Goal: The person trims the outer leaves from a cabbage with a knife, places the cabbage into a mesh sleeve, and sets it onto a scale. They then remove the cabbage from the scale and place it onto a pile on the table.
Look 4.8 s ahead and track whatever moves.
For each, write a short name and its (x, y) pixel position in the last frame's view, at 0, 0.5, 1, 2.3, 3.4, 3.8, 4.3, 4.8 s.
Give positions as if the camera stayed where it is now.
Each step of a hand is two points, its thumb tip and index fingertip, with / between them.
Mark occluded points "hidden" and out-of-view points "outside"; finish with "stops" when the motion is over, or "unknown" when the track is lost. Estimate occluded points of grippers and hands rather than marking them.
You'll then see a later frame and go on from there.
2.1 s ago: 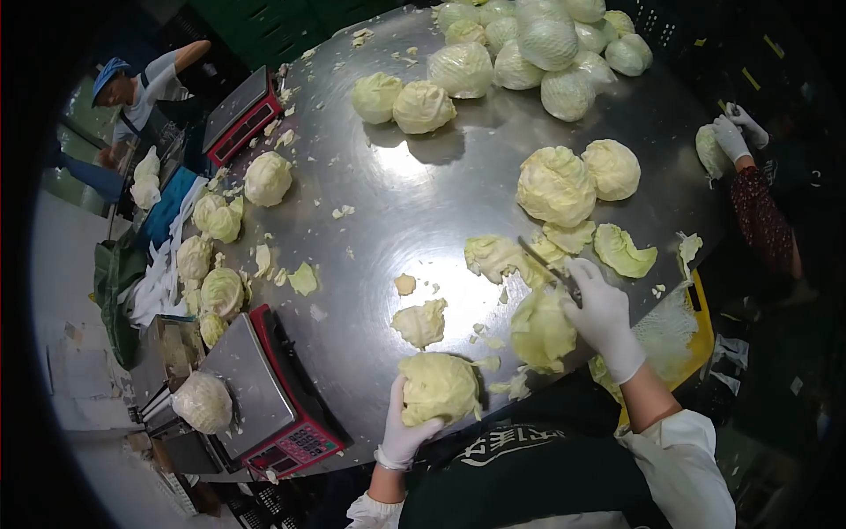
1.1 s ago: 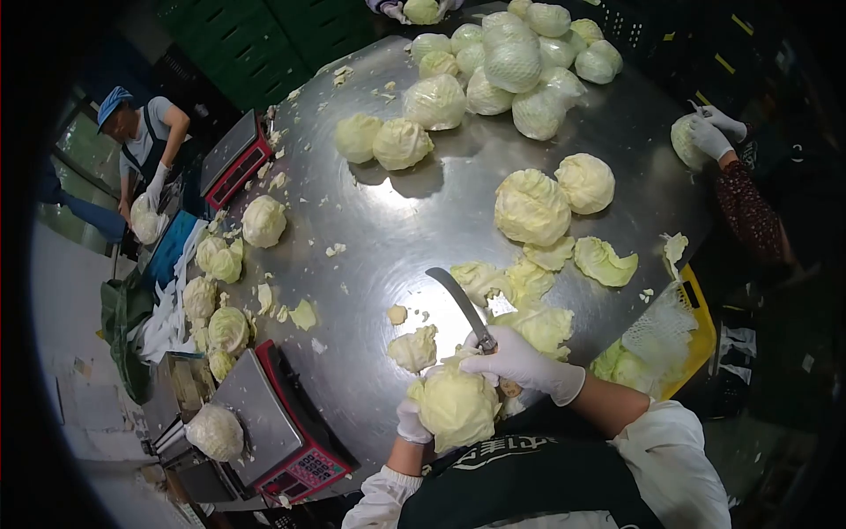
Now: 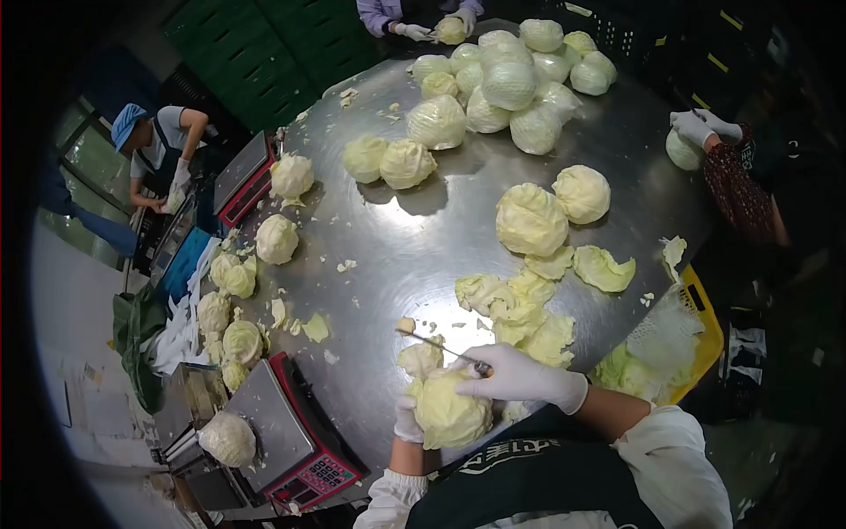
curved knife: (449, 352) (486, 323) (662, 338) (501, 341) (506, 322) (468, 356) stops
pale green cabbage: (451, 406) (341, 339) (251, 283) stops
large pale cabbage: (531, 220) (531, 220) (531, 220) (459, 364) (489, 348) (453, 377) (461, 364) (459, 365)
pile of loose cabbage leaves: (524, 311) (518, 303) (587, 268) stops
left hand: (411, 396)/(446, 365) (313, 349)/(334, 326) (455, 228)/(428, 207) (472, 395)/(438, 332) (507, 357)/(475, 321) (457, 413)/(420, 378) (474, 373)/(431, 344) (477, 372)/(435, 343)
right hand: (467, 381)/(464, 356) (500, 362)/(502, 315) (644, 349)/(677, 319) (509, 374)/(511, 367) (525, 351)/(534, 345) (491, 373)/(484, 350) (508, 342)/(498, 318) (500, 371)/(490, 331)

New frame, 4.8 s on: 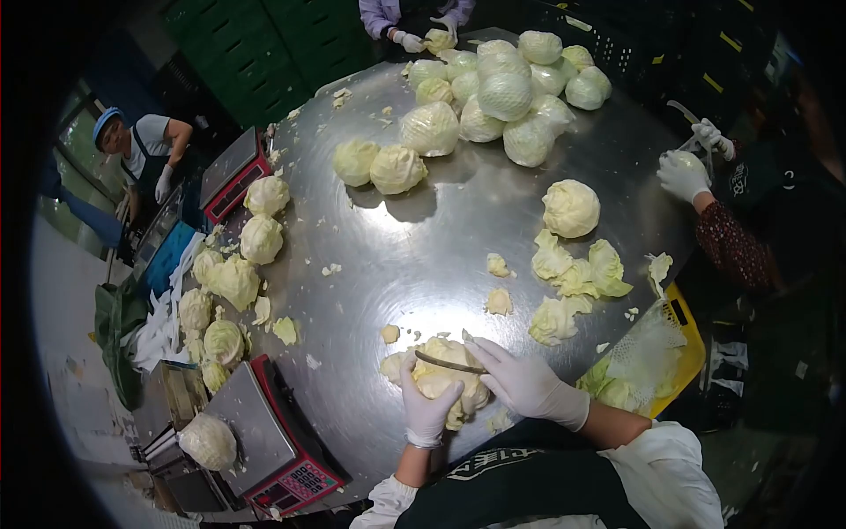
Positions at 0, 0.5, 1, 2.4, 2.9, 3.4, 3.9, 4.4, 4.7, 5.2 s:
curved knife: (452, 365) (513, 273) (448, 392) (498, 306) (464, 414) (504, 318) (449, 352) (442, 354) (473, 325) (520, 278)
large pale cabbage: (444, 376) (441, 396) (449, 388) (466, 415) (444, 441) (417, 423) (425, 391) (432, 362) (442, 354) (420, 408)
left hand: (463, 383)/(421, 353) (444, 423)/(409, 372) (479, 405)/(418, 370) (483, 436)/(450, 392) (460, 466)/(425, 420) (397, 436)/(412, 410) (439, 424)/(382, 383) (461, 372)/(413, 345) (469, 362)/(422, 342) (431, 419)/(392, 390)
right hand: (486, 383)/(477, 343) (524, 297)/(526, 279) (484, 407)/(478, 355) (518, 324)/(512, 327) (465, 445)/(449, 398) (516, 354)/(515, 337) (461, 396)/(449, 354) (474, 378)/(471, 341) (469, 329)/(467, 316) (526, 313)/(545, 270)

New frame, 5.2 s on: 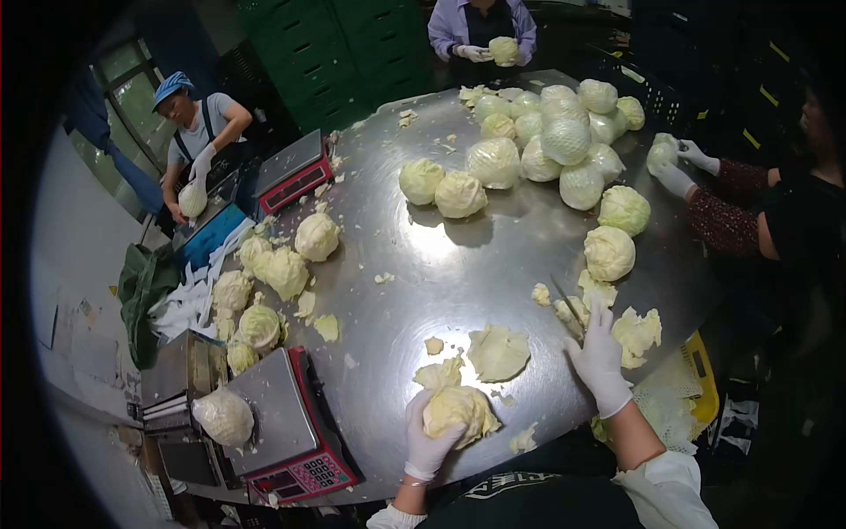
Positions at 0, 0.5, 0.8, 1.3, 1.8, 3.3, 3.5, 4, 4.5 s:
curved knife: (568, 307) (472, 401) (499, 363) (515, 361) hidden (568, 379) (566, 402) (603, 399) (592, 361)
large pale cabbage: (459, 415) (480, 401) (498, 400) (494, 406) (476, 432) (336, 324) (297, 305) (301, 306) (306, 307)
round pale cabbage: (609, 253) (609, 253) (609, 253) (609, 253) (609, 253) (609, 253) (609, 253) (618, 252) (503, 297)
pile of loose cabbage leaves: (612, 324) (601, 339) stops
left hand: (466, 427)/(433, 395) (508, 415)/(465, 382) (513, 418)/(476, 382) (511, 425)/(482, 388) (497, 455)/(473, 415) (306, 323)/(327, 313) (299, 299)/(311, 299) (631, 286)/(642, 233) (496, 284)/(508, 284)
right hand: (570, 339)/(591, 302) (500, 417)/(498, 386) (524, 376)/(517, 384) (514, 399)/(514, 373) (481, 431)/(477, 402) (559, 418)/(570, 382) (555, 439)/(551, 425) (580, 437)/(584, 421) (584, 395)/(587, 394)

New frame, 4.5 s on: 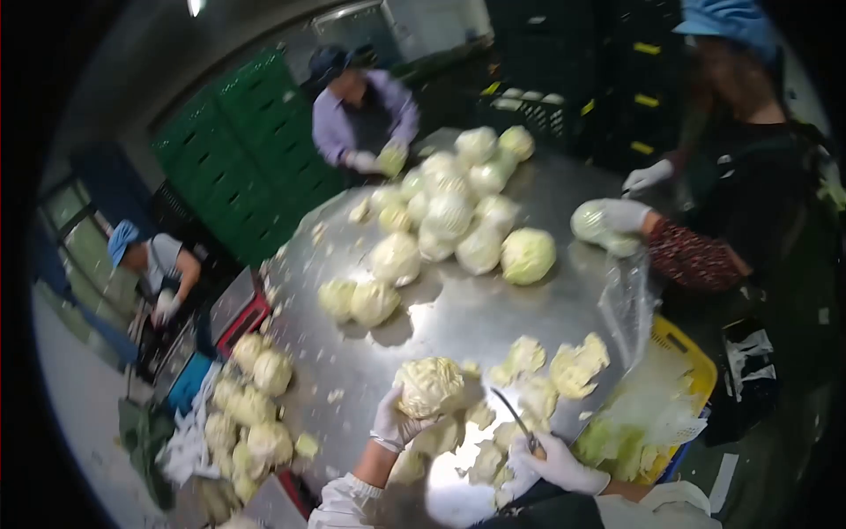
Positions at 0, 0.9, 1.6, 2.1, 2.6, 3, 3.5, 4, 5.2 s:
curved knife: (518, 421) (443, 500) (446, 476) (444, 482) (417, 475) (481, 377) (416, 497) (427, 486) (457, 472)
round pale cabbage: (430, 386) (433, 499) (441, 508) (432, 488) (430, 486) (436, 504) (428, 502) (439, 509) (445, 500)
pile of loose cabbage leaves: (535, 390) (535, 390) (535, 390) (535, 390) (535, 390) (513, 389) (524, 386) stops
left hand: (406, 385)/(424, 377) (428, 500)/(401, 496) (418, 515)/(421, 490) (440, 490)/(403, 473) (439, 485)/(406, 472) (437, 522)/(404, 492) (436, 513)/(401, 500) (432, 513)/(406, 505) (403, 504)/(422, 485)
right hand: (519, 453)/(526, 449) (476, 510)/(464, 493) (452, 493)/(445, 469) (463, 493)/(456, 465) (444, 480)/(431, 458) (476, 388)/(477, 374) (449, 501)/(431, 476) (449, 492)/(433, 479) (464, 474)/(455, 461)

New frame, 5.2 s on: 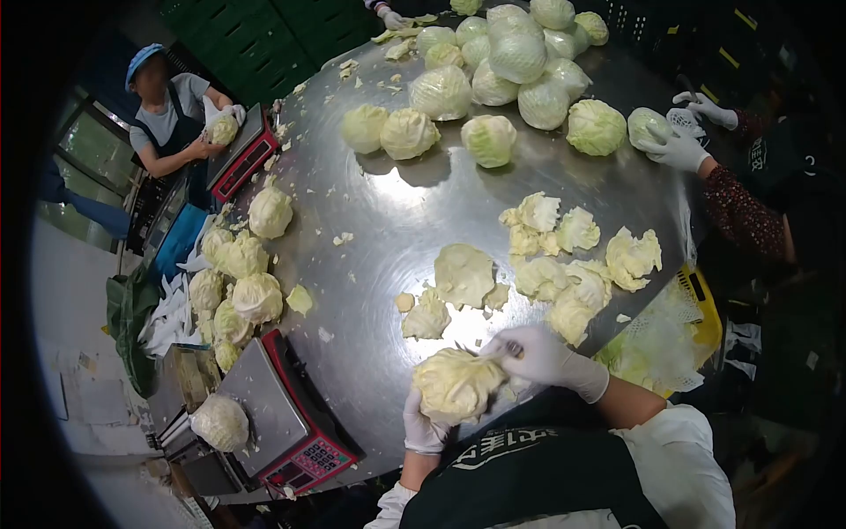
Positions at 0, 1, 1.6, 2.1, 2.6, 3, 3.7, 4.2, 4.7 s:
curved knife: (492, 353) hidden (550, 325) (494, 337) (522, 313) (503, 359) (479, 347) (526, 295) (498, 364)
round pale cabbage: (456, 385) (433, 401) (436, 352) (456, 365) (465, 372) (464, 401) (464, 381) (477, 387) (461, 390)
left hand: (415, 388)/(436, 363) (444, 384)/(447, 370) (436, 366)/(410, 337) (479, 389)/(437, 360) (487, 400)/(445, 376) (477, 429)/(439, 412) (489, 411)/(431, 373) (499, 423)/(449, 373) (483, 426)/(438, 367)
right hand: (502, 358)/(491, 338) (493, 390)/(487, 373) (537, 347)/(539, 314) (482, 367)/(484, 343) (524, 332)/(528, 332) (499, 395)/(492, 350) (494, 396)/(493, 356) (514, 357)/(515, 337) (498, 387)/(486, 366)

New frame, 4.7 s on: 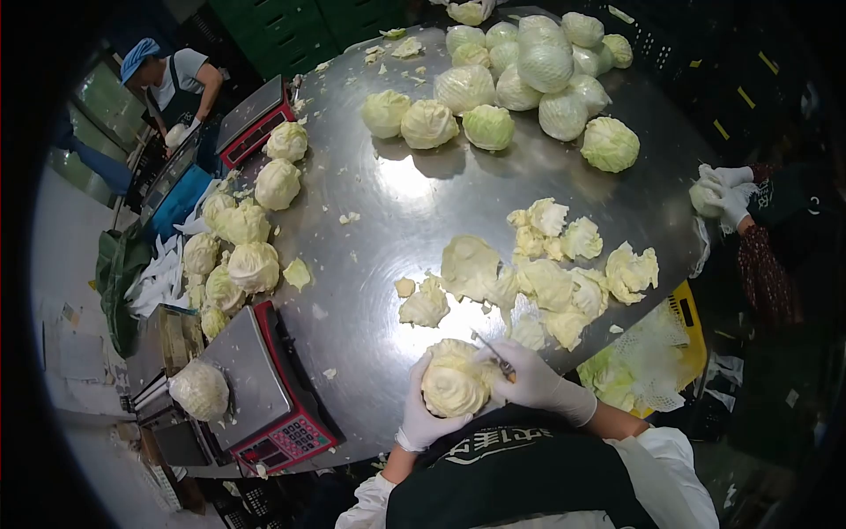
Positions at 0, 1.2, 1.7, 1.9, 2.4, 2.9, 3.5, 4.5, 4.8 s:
curved knife: (496, 356) (483, 337) (536, 243) (492, 322) (498, 359) (549, 310) (602, 253) (546, 340) (523, 325)
round pale cabbage: (456, 378) (487, 341) (491, 358) (480, 353) (508, 344) (522, 343) (486, 364) (292, 283) (296, 259)
pile of loose cabbage leaves: (563, 271) (563, 271) (584, 254) (585, 263) (585, 263) (585, 263) (557, 277) (548, 279) (548, 279)
broad cabbage leaf: (471, 266) (471, 266) (502, 202) (495, 167) stops
left hand: (474, 417)/(435, 354) (496, 371)/(463, 340) (497, 396)/(458, 356) (491, 392)/(441, 352) (513, 380)/(476, 343) (514, 383)/(483, 352) (477, 404)/(444, 361) (272, 298)/(287, 280) (330, 268)/(303, 263)
right hand: (494, 378)/(484, 356) (514, 354)/(507, 314) (542, 268)/(542, 264) (519, 342)/(518, 312) (525, 386)/(531, 353) (546, 324)/(545, 323) (592, 281)/(605, 251) (533, 388)/(531, 364) (542, 363)/(551, 357)

